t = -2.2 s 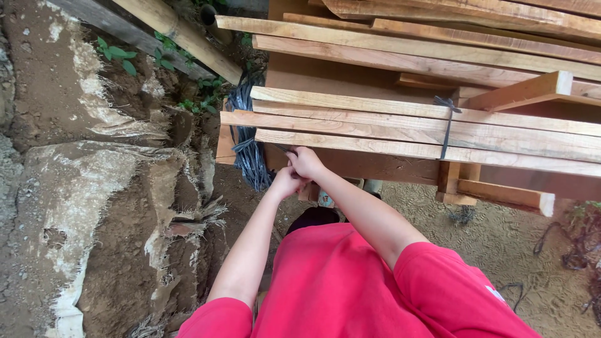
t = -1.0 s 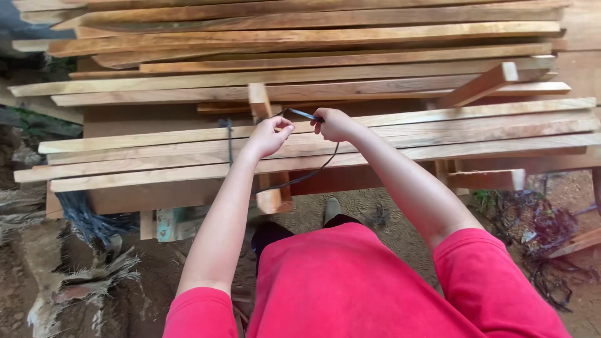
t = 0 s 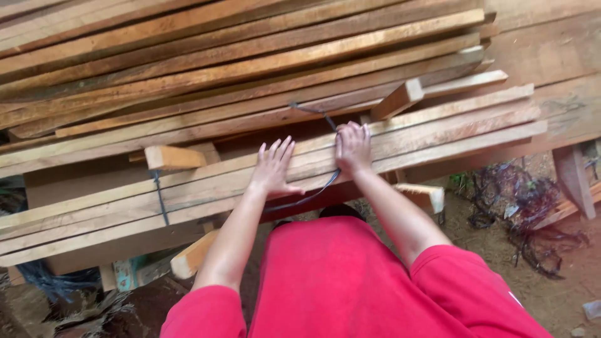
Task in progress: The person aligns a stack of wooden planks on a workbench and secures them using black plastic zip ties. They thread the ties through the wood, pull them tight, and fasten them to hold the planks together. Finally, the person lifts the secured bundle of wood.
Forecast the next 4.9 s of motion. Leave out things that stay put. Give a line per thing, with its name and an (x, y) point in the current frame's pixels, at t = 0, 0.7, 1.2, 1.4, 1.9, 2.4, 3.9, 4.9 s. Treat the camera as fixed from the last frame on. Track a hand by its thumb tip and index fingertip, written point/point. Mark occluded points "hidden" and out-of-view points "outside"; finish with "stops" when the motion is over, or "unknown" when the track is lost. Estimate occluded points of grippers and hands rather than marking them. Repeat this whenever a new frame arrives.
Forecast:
black plastic tie strap: (340, 155) (341, 157) (339, 189) (336, 202) (351, 217) (334, 220) (331, 216) (355, 205)
left hand: (302, 194)/(293, 143) (321, 161)/(310, 141) (316, 148)/(311, 136) (315, 147)/(309, 136) (309, 139)/(305, 144) (326, 140)/(313, 145) (333, 138)/(332, 140) (328, 133)/(326, 132)
right hand: (336, 135)/(337, 135) (336, 132)/(338, 131) (337, 186)/(328, 188) (330, 198)/(335, 208) (339, 193)/(339, 207) (339, 193)/(334, 193) (331, 194)/(335, 191) (345, 176)/(346, 194)

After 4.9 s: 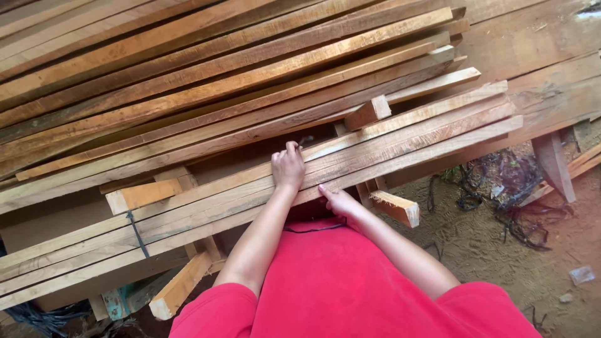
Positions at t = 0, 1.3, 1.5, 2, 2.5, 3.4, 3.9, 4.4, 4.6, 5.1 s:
black plastic tie strap: (333, 218) (315, 170) (315, 159) (306, 154) (303, 151) (310, 147) (305, 148) (309, 152) (309, 154) (310, 157)
left hand: (298, 149)/(296, 147) (296, 144)/(295, 145) (298, 147)/(298, 147) (303, 148)/(303, 149) (298, 139)/(298, 140) (302, 147)/(302, 147) (307, 139)/(305, 141) (302, 136)/(305, 140) (298, 138)/(304, 144) (302, 146)/(303, 144)
right hand: (321, 188)/(326, 204) (309, 162)/(305, 156) (304, 135)/(300, 130) (294, 132)/(288, 130) (302, 155)/(303, 154) (310, 148)/(309, 148) (302, 152)/(300, 152) (304, 143)/(305, 155) (303, 140)/(302, 151) (306, 140)/(306, 145)

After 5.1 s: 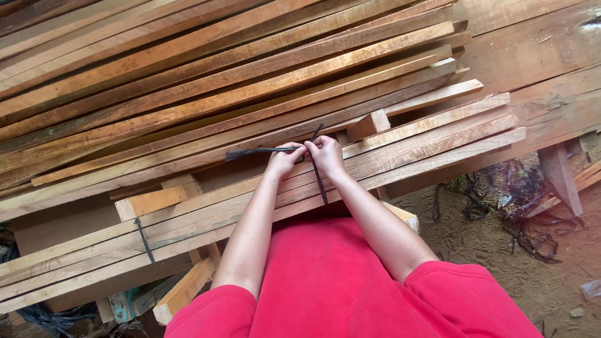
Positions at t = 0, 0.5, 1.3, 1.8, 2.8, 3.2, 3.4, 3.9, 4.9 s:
right hand: (309, 145)/(309, 149) (311, 150)/(309, 147) (309, 154)/(305, 146) (315, 173)/(310, 172) (311, 169)/(309, 173) (313, 144)/(312, 156) (307, 136)/(308, 147) (313, 172)/(304, 165) (314, 175)/(305, 172)

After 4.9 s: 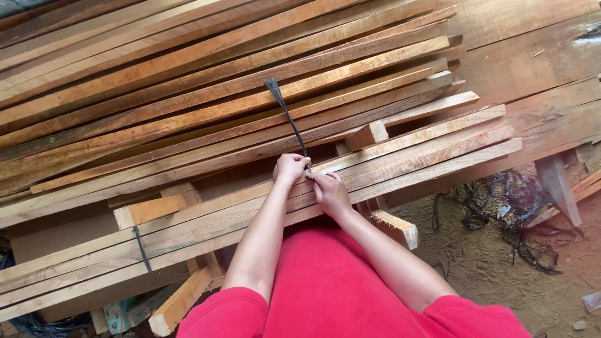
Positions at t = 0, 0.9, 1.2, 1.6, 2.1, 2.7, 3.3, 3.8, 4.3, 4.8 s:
left hand: (307, 161)/(307, 162) (305, 159)/(305, 162) (309, 163)/(306, 163) (308, 159)/(307, 162) (306, 160)/(305, 162) (308, 161)/(306, 162) (309, 162)/(306, 164) (309, 161)/(307, 162) (299, 150)/(298, 154) (304, 145)/(305, 150)
right hand: (314, 183)/(306, 180) (312, 158)/(314, 162) (315, 156)/(316, 162) (316, 180)/(312, 179) (314, 169)/(312, 176) (311, 176)/(309, 178) (310, 177)/(309, 168) (311, 176)/(309, 174) (309, 157)/(312, 150) (306, 160)/(304, 157)

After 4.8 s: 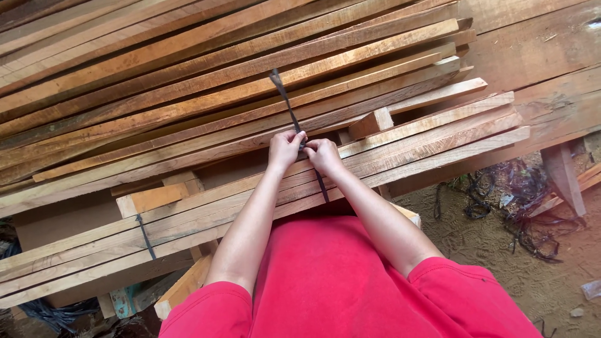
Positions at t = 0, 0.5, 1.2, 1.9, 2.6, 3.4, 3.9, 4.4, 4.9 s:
left hand: (304, 134)/(305, 140) (300, 153)/(303, 150) (306, 152)/(306, 149) (308, 149)/(306, 148) (307, 148)/(304, 147) (308, 147)/(306, 143) (305, 137)/(304, 145) (310, 142)/(307, 147) (308, 144)/(307, 144)
right hand: (306, 150)/(303, 147) (307, 150)/(305, 150) (310, 153)/(305, 146) (311, 156)/(311, 161) (306, 158)/(311, 159) (313, 152)/(313, 151) (311, 163)/(316, 165) stops

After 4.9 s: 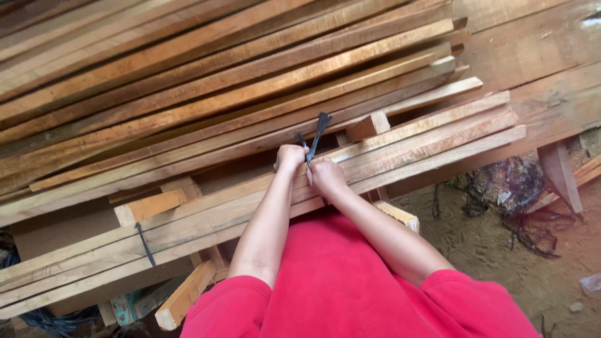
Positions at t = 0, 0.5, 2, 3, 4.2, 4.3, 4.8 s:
bundle of pale wooden planks: (254, 203) (254, 203) (254, 203) (254, 203) (250, 206) (249, 207) (248, 214)
left hand: (307, 150)/(306, 150) (305, 151)/(305, 152) (307, 150)/(307, 151) (306, 149)/(307, 150) (273, 228)/(258, 187) (273, 228)/(259, 188) (270, 223)/(263, 214)
right hand: (307, 169)/(317, 175) (308, 167)/(313, 170) (306, 167)/(317, 173) (309, 170)/(310, 160) (301, 222)/(288, 177) stops

